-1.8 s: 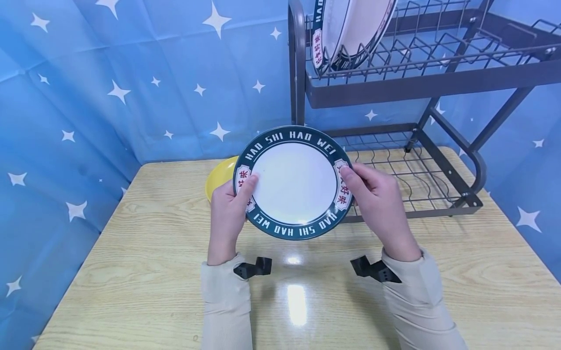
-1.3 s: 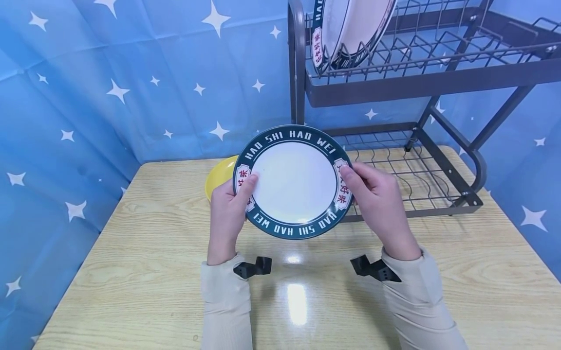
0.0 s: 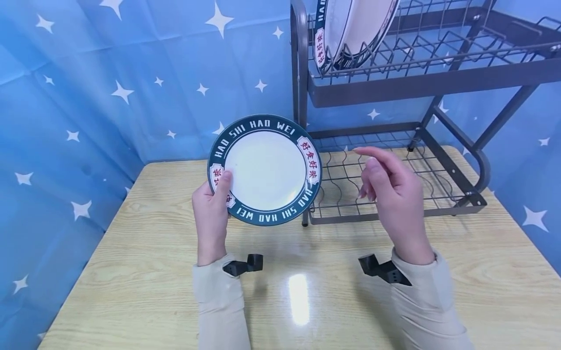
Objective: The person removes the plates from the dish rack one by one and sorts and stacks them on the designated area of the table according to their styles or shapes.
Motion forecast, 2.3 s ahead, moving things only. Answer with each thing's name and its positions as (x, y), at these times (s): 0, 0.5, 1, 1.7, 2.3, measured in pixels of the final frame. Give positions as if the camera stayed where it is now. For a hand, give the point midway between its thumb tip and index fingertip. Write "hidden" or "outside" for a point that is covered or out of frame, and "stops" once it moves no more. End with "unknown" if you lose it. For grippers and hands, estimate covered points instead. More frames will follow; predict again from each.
white plate with green lettered rim: (264, 170) (260, 168) (253, 169) (246, 172) (253, 182)
left hand: (237, 170) (232, 170) (226, 171) (222, 176) (230, 185)
right hand: (370, 156) (384, 139) (404, 71) (409, 4) (402, 2)

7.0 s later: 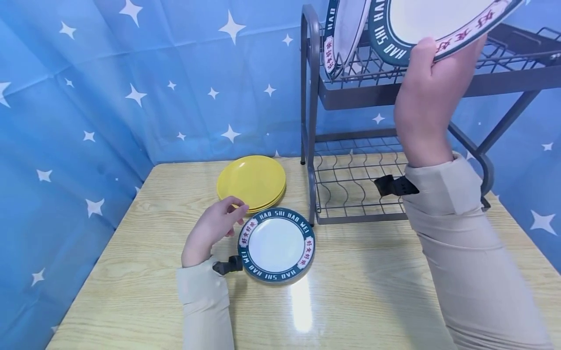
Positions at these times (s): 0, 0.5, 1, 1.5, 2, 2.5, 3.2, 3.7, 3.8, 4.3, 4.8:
white plate with green lettered rim: hidden (478, 25) (483, 46) (478, 73) (459, 98) (423, 116) (367, 166) (349, 177) (344, 179) (325, 193) (319, 193)
left hand: (254, 208) (260, 206) (261, 198) (261, 196) (264, 195) (266, 195) (268, 196) (277, 200) (280, 201) (283, 208) (281, 208)

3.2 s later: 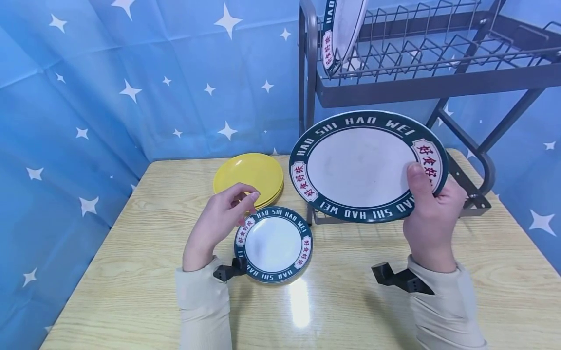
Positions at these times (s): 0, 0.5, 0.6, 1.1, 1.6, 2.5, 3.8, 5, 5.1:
white plate with green lettered rim: (366, 166) (347, 177) (342, 180) (322, 193) (316, 193) (305, 200) (279, 223) (280, 236) (279, 238)
left hand: (265, 196) (274, 200) (277, 201) (279, 209) (277, 208) (269, 202) (257, 199) (264, 210) (264, 210)
right hand: (419, 160) (395, 171) (388, 173) (361, 181) (355, 181) (349, 178) (374, 168) (411, 111) (411, 96)

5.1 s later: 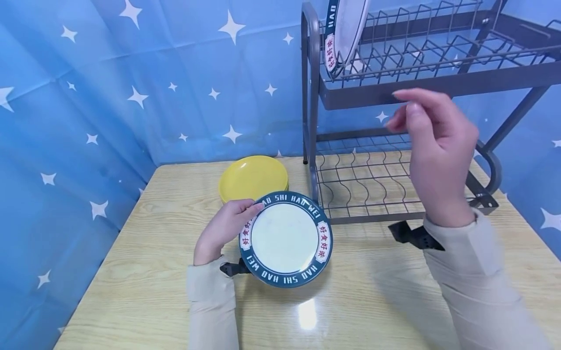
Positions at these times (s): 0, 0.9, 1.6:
right hand: (413, 97) (405, 11) (378, 6)

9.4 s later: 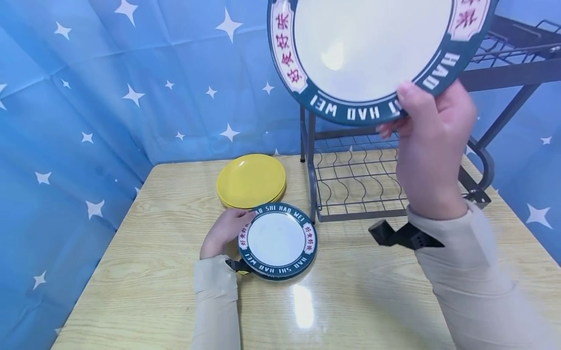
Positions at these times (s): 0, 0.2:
white plate with green lettered rim: (375, 29) (370, 62)
right hand: (410, 81) (405, 111)

